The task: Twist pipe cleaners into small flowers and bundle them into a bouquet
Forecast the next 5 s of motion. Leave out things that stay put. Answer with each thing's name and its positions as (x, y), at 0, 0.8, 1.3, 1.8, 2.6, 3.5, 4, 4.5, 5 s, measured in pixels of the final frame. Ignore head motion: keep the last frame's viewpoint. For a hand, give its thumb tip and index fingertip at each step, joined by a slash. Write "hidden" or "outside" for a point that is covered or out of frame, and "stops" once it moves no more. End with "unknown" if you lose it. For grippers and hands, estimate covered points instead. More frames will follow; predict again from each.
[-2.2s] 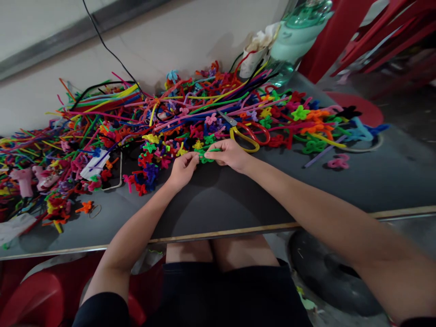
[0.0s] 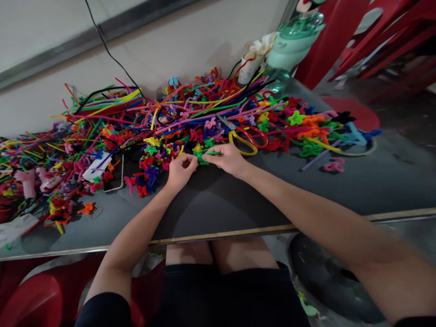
green pipe cleaner flower: (202, 158) (203, 158) (200, 158) (196, 157) (204, 156) (190, 163) (201, 167) (193, 162) (194, 160)
scissors with yellow and red handles: (243, 135) (243, 135) (243, 135) (243, 135) (243, 135) (243, 135) (238, 138) (212, 151) (214, 161)
left hand: (199, 158)/(196, 164) (199, 157)/(199, 160) (195, 156)/(197, 162) (190, 153)/(189, 154) (202, 159)/(200, 157) (189, 151)/(186, 158) (198, 155)/(196, 159) (187, 150)/(187, 158) (189, 147)/(185, 157)
right hand: (199, 158)/(204, 160) (199, 157)/(203, 160) (198, 160)/(201, 162) (203, 158)/(195, 158) (212, 148)/(209, 148) (217, 145)/(218, 148) (248, 150)/(251, 142) (203, 160)/(210, 147) (209, 169)/(218, 160)

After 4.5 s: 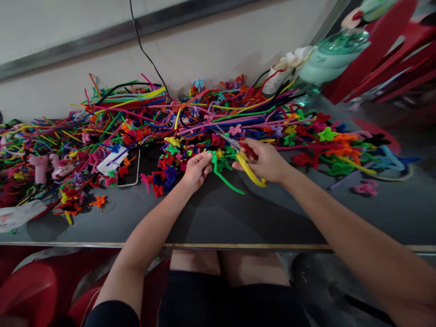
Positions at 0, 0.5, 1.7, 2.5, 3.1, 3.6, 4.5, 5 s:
green pipe cleaner flower: (217, 165) (217, 163) (220, 160) (219, 162) (219, 164) (225, 165) (224, 165) (231, 172)
scissors with yellow and red handles: (243, 156) (243, 165) (277, 131) (286, 139) stops
left hand: (214, 152)/(209, 160) (214, 149)/(208, 159) (215, 150)/(211, 151) (215, 153)/(213, 153) (214, 157)/(213, 157) (224, 164)/(220, 164) (226, 167)/(227, 156) (233, 176)/(233, 159)
right hand: (229, 164)/(235, 152) (232, 174)/(242, 166) (271, 134)/(288, 123) (218, 153)/(220, 154) (225, 159)/(220, 158) (237, 155)/(231, 157) (228, 161)/(218, 159) (228, 159)/(228, 168)

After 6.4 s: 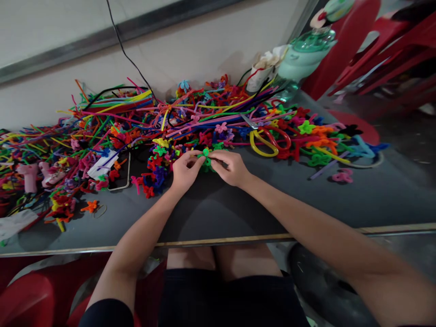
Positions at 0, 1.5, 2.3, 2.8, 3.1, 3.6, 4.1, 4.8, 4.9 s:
green pipe cleaner flower: (206, 157) (207, 163) (211, 165) (209, 167) (209, 161) (208, 160) (208, 157) stops
left hand: (205, 157)/(202, 154) (204, 162)/(203, 164) (207, 164)/(204, 167) (209, 162)/(203, 170) (207, 158)/(203, 165) (206, 155)/(204, 160) stops
right hand: (211, 161)/(204, 161) (208, 163)/(209, 167) (207, 166)/(210, 169) (208, 168)/(209, 172) (208, 162)/(205, 161) (208, 161)/(207, 163) (205, 160)/(205, 160) (206, 159)/(210, 163) (204, 161)/(210, 165)

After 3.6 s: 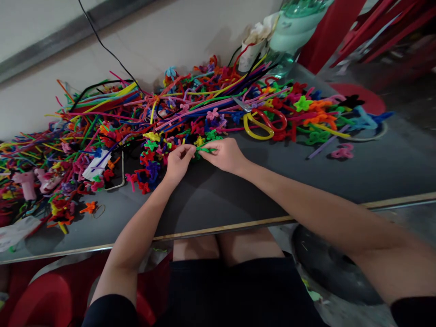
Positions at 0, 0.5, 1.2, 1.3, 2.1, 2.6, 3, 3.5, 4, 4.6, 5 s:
left hand: (197, 146)/(196, 151) (198, 150)/(196, 150) (196, 148)/(196, 151) (196, 148)/(195, 152) (190, 148)/(196, 143) (195, 161)/(203, 160) (199, 160)/(199, 160) (197, 150)/(196, 153) (196, 149)/(195, 154) (200, 154)/(194, 162) (197, 150)/(196, 154)
right hand: (199, 152)/(199, 154) (195, 151)/(197, 151) (196, 150)/(202, 154) (194, 152)/(202, 156) (198, 157)/(202, 160) (204, 164)/(207, 165) (205, 161)/(207, 161) (202, 154)/(205, 156) (199, 154)/(202, 155) stops

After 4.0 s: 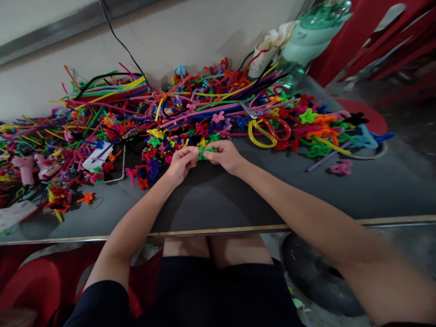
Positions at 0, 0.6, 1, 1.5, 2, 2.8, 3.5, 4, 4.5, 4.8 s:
left hand: (199, 150)/(197, 155) (202, 155)/(196, 162) (200, 150)/(198, 155) (201, 155)/(199, 157) (200, 155)/(197, 155) (197, 154)/(194, 163) (199, 151)/(197, 155) (198, 148)/(194, 155) (199, 150)/(198, 153) (198, 146)/(196, 145)

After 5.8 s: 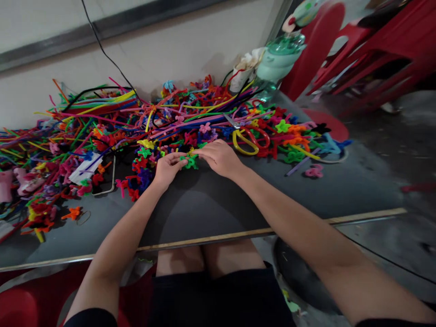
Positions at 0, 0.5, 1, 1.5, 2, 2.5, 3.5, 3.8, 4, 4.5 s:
left hand: (189, 160)/(186, 155) (199, 172)/(196, 170) (193, 163)/(185, 157) (190, 161)/(187, 159) (185, 166)/(193, 159) (192, 172)/(194, 171) (191, 156)/(189, 163) (187, 156)/(189, 161) (187, 164)/(192, 160) (194, 162)/(192, 166)
right hand: (200, 153)/(193, 155) (195, 160)/(195, 165) (198, 159)/(191, 162) (194, 163)/(190, 164) (192, 166)/(201, 167) (197, 172)/(203, 172) (196, 160)/(206, 161) (195, 161)/(203, 162) (195, 162)/(200, 165) (199, 166)/(204, 166)

